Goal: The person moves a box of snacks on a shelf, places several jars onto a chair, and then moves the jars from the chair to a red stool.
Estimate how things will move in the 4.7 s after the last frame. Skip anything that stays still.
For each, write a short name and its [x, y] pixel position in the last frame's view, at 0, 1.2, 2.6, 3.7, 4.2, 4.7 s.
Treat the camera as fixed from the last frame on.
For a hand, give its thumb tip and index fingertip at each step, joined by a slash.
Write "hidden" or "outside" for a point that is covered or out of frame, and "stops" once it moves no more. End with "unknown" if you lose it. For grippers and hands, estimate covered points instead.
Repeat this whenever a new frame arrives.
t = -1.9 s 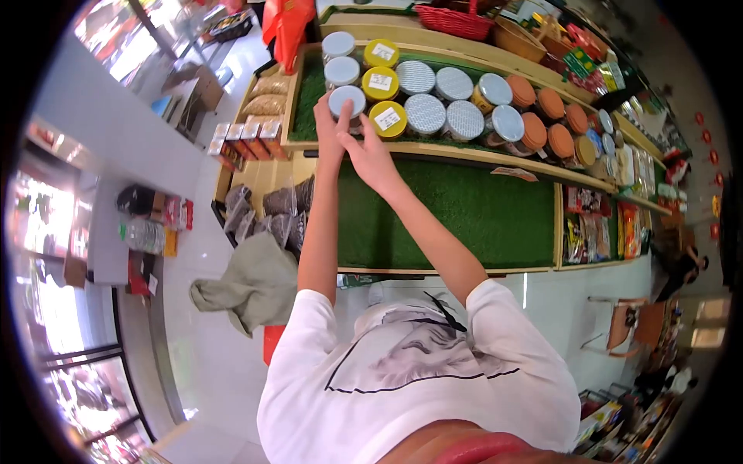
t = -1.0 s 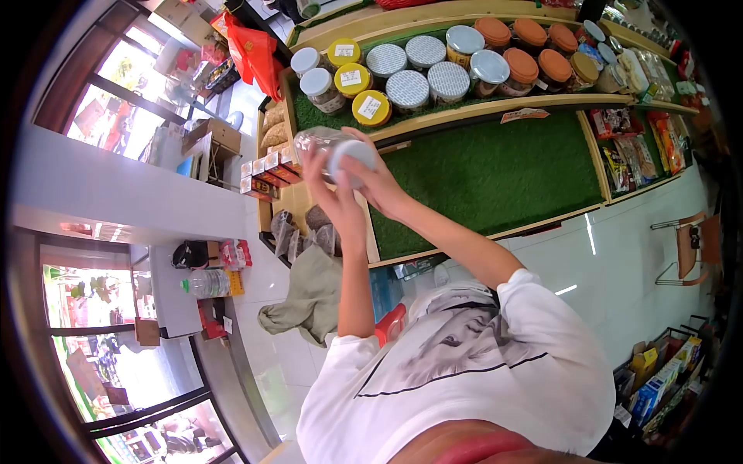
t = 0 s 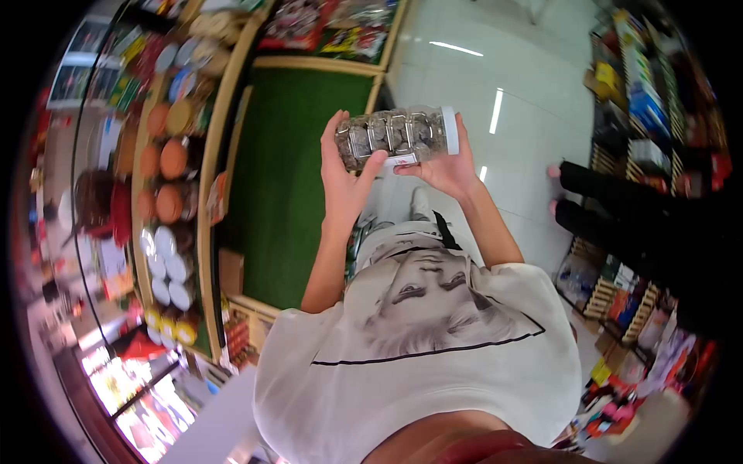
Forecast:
clear jar with white lid: [397, 137] outside outside outside outside outside
left hand: [380, 150]/[342, 115] outside outside outside outside outside
right hand: [461, 111]/[403, 115] [540, 2]/outside outside unknown

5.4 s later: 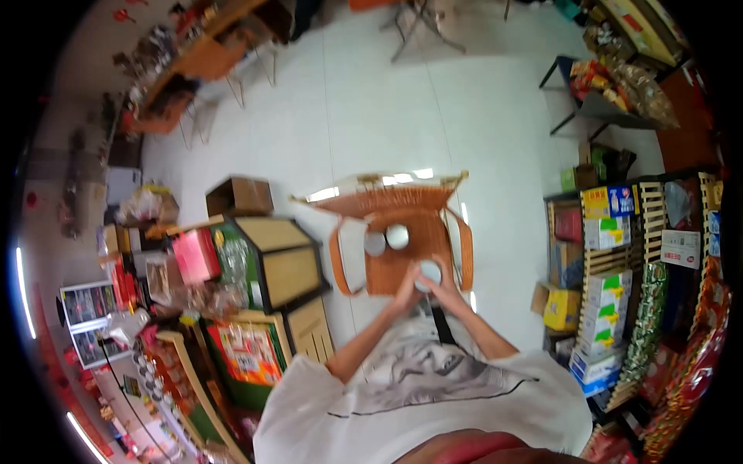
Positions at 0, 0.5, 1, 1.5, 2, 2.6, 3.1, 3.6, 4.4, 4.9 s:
clear jar with white lid: [427, 275] [420, 255] [419, 231] [419, 232] [419, 232] hidden hidden hidden hidden hidden
left hand: [417, 267]/[425, 264] [418, 244]/[412, 245] [420, 233]/[418, 232] [406, 265]/[403, 265] [364, 322]/[363, 316] [401, 427]/[407, 423] [379, 450]/[384, 445] [404, 462]/[412, 457] outside outside
right hand: [421, 277]/[434, 257] [418, 259]/[429, 244] [422, 234]/[426, 225] [431, 250]/[433, 238] [437, 281]/[442, 279] [371, 362]/[374, 357] [341, 406]/[343, 400] [336, 439]/[338, 434] outside outside

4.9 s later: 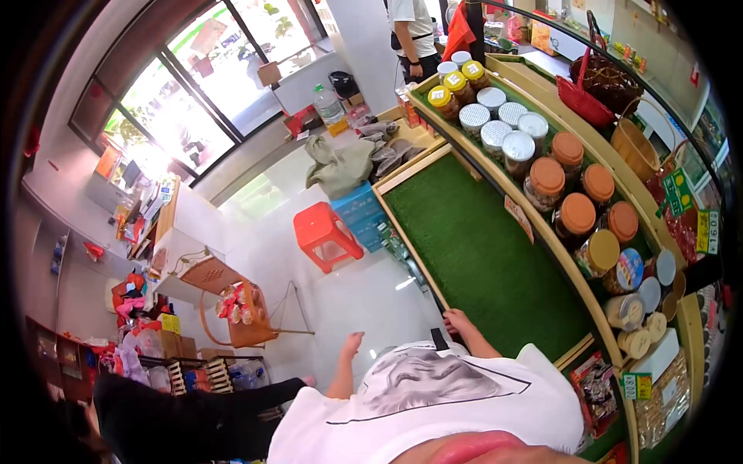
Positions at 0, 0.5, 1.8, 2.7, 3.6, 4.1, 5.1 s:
clear jar with white lid: [448, 71] [448, 71] [435, 68] [381, 67] [363, 416] [405, 463] outside
left hand: [366, 332]/[365, 333] [413, 191]/[413, 186] [442, 81]/[438, 76] [389, 80]/[382, 57] [342, 401]/[371, 434] [388, 456]/outside outside
right hand: [445, 313]/[444, 315] [454, 254]/[453, 257] [425, 66]/[438, 61] [356, 74]/[391, 52] [353, 429]/[392, 421] outside/[418, 457] outside

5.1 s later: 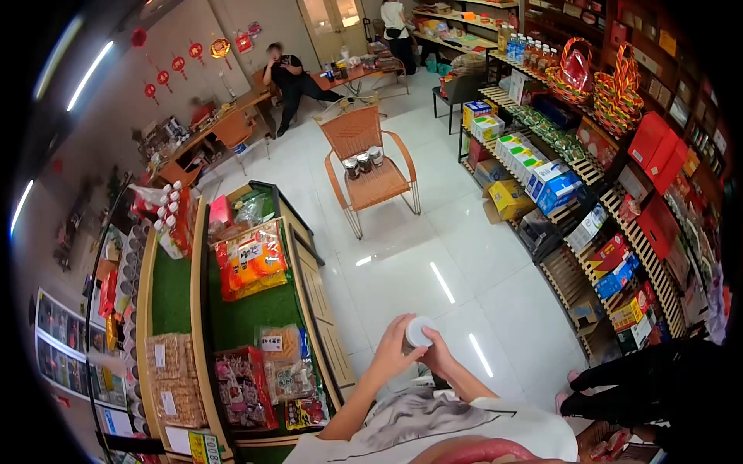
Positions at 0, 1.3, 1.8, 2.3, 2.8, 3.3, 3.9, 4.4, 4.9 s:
clear jar with white lid: [418, 333] [386, 168] [380, 138] [371, 141] [382, 149] [365, 165] [353, 169] stops
left hand: [426, 349]/[413, 317] [390, 167]/[383, 166] [379, 131]/[375, 131] [363, 136]/[365, 139] [377, 142]/[378, 150] [359, 161]/[360, 169] [345, 162]/[346, 169] [347, 171]/[349, 177] [375, 218]/[378, 225]
right hand: [426, 325]/[411, 325] [387, 153]/[385, 168] [378, 130]/[382, 142] [369, 136]/[368, 142] [382, 145]/[382, 149] [360, 157]/[366, 165] [350, 164]/[355, 170] [351, 164]/[357, 169] [379, 167]/[382, 168]

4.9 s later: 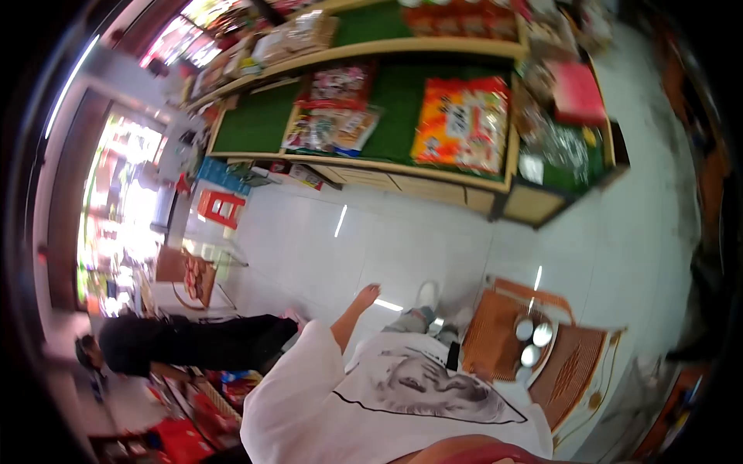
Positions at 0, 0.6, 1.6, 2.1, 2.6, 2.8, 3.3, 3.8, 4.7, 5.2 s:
clear jar with white lid: hidden hidden [188, 82] [188, 82] [188, 82] [188, 82] [188, 82] [180, 88] [158, 158] [187, 198]
left hand: [380, 288]/[380, 286] [313, 315]/[318, 316] [253, 262]/[259, 265] [221, 220]/[224, 223] [204, 158]/[208, 160] [189, 133]/[192, 132] [183, 88]/[190, 89] [176, 88]/[180, 85] [154, 152]/[159, 152] [184, 196]/[192, 198]
right hand: [474, 357]/[471, 359] [402, 265]/[408, 265] [281, 169]/[285, 170] [272, 176]/[278, 177] [220, 142]/[222, 142] [186, 117]/[187, 117] [184, 80]/[188, 77] [176, 89]/[178, 87] [153, 160]/[157, 155] [179, 200]/[191, 204]

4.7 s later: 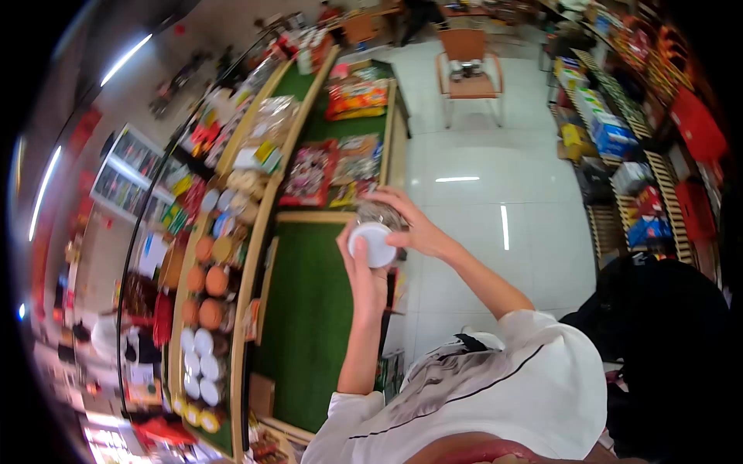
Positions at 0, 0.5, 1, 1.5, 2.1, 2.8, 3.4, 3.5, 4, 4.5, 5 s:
clear jar with white lid: [376, 234] [467, 223] [456, 166] [486, 121] [478, 68] [466, 51] [469, 69] [465, 70] [466, 70] [466, 70] hidden
left hand: [353, 239]/[358, 223] [464, 215]/[462, 212] [454, 152]/[454, 162] [485, 106]/[484, 115] [473, 58]/[475, 68] [463, 45]/[462, 54] [467, 64]/[463, 70] [465, 65]/[463, 72] [466, 68]/[463, 75] [443, 87]/[446, 94] [453, 134]/[453, 145]
right hand: [383, 246]/[371, 196] [476, 211]/[474, 211] [461, 159]/[466, 165] [491, 119]/[493, 126] [480, 62]/[484, 69] [466, 45]/[466, 52] [470, 66]/[469, 71] [468, 66]/[468, 71] [467, 63]/[470, 67] [469, 77]/[470, 79] [429, 99]/[430, 103]

